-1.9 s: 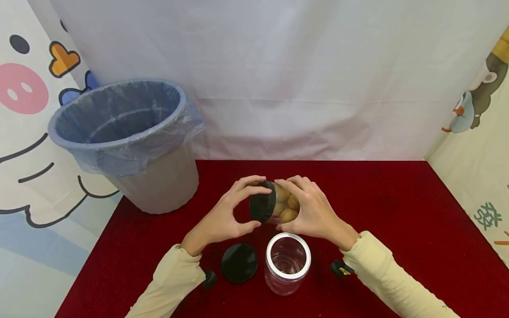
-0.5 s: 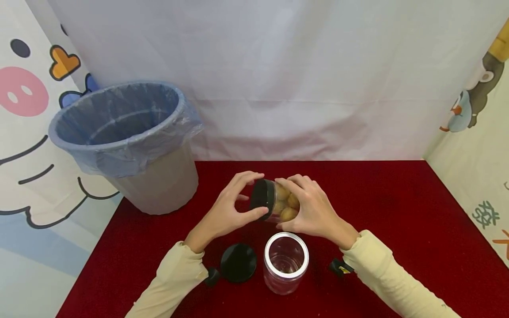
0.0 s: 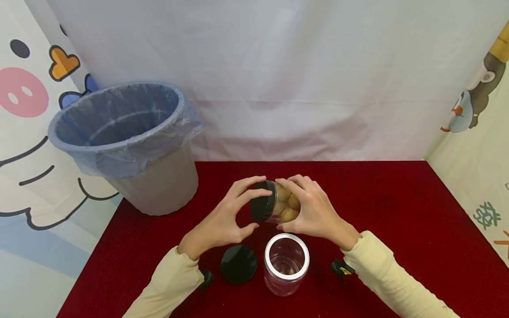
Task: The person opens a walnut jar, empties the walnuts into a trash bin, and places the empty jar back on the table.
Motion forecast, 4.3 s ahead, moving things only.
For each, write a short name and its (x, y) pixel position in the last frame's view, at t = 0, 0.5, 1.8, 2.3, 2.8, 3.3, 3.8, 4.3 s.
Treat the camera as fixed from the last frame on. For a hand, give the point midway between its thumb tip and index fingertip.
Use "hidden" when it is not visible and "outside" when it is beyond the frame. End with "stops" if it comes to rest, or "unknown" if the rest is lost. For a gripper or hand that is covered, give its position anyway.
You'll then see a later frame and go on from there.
black round jar lid: (262, 201) (262, 202) (262, 201) (260, 202) (259, 202) (255, 200) (252, 200) (249, 201)
left hand: (260, 209) (261, 206) (260, 205) (260, 204) (261, 197) (258, 194) stops

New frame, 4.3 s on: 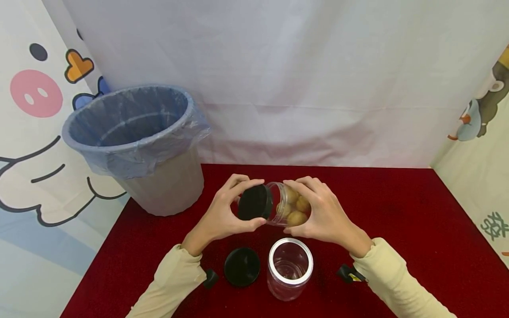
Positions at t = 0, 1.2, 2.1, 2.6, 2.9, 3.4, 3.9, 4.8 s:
black round jar lid: (254, 204) (251, 206) (248, 209) (245, 210) (244, 209) (243, 210) (245, 212) (249, 216)
left hand: (260, 198) (259, 202) (257, 205) (254, 205) (253, 205) (253, 206) (255, 208) (257, 212)

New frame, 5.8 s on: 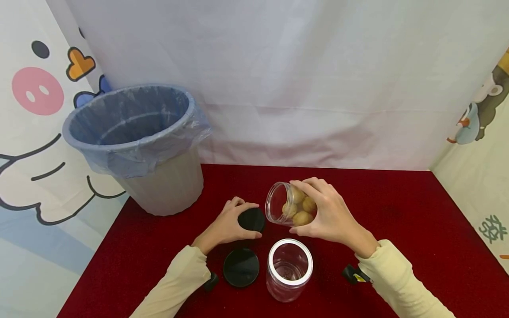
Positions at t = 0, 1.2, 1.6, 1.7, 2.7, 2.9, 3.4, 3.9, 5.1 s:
clear plastic walnut jar: hidden (292, 202) (292, 200) (292, 199) (286, 187) (284, 183) (280, 174) (277, 171) (267, 153)
bunch of walnuts: hidden (300, 204) (300, 202) (300, 202) (294, 188) (292, 184) (289, 175) (287, 171) (277, 153)
left hand: (256, 216) (255, 222) (247, 216) (245, 215) (222, 197) (218, 195) (203, 184) (183, 179) (133, 159)

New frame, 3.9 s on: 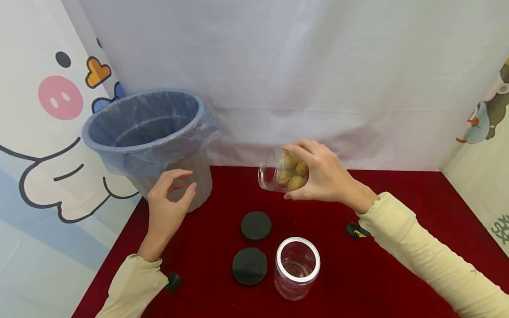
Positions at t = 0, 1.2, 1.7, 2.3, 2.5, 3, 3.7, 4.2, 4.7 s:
clear plastic walnut jar: (284, 170) (274, 153) (267, 144) (256, 140) (251, 140) (245, 136) (230, 131) (226, 124) (219, 120)
bunch of walnuts: (293, 170) (284, 153) (277, 145) (265, 140) (260, 140) (252, 136) (236, 130) (232, 124) (221, 125)
left hand: (194, 179) (148, 160) (134, 146) (140, 151) stops
right hand: (279, 173) (270, 157) (263, 149) (250, 145) (246, 145) (241, 141) (225, 135) (222, 130) (214, 124)

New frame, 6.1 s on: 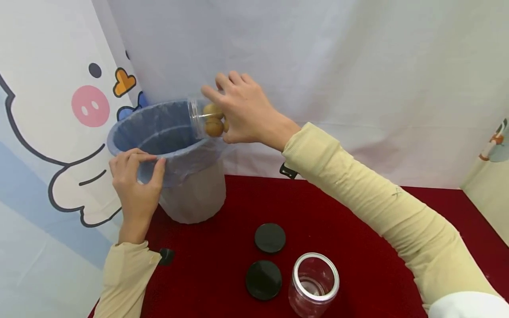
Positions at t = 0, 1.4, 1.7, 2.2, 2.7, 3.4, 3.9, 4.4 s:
clear plastic walnut jar: (213, 118) (195, 119) (196, 119) (199, 119) stops
bunch of walnuts: (215, 120) (198, 128) (201, 129) (203, 127) (202, 125) (203, 127) (192, 134) hidden
right hand: (216, 114) (200, 114) (199, 116) (202, 116) (203, 116) (204, 115) (206, 113) (208, 114)

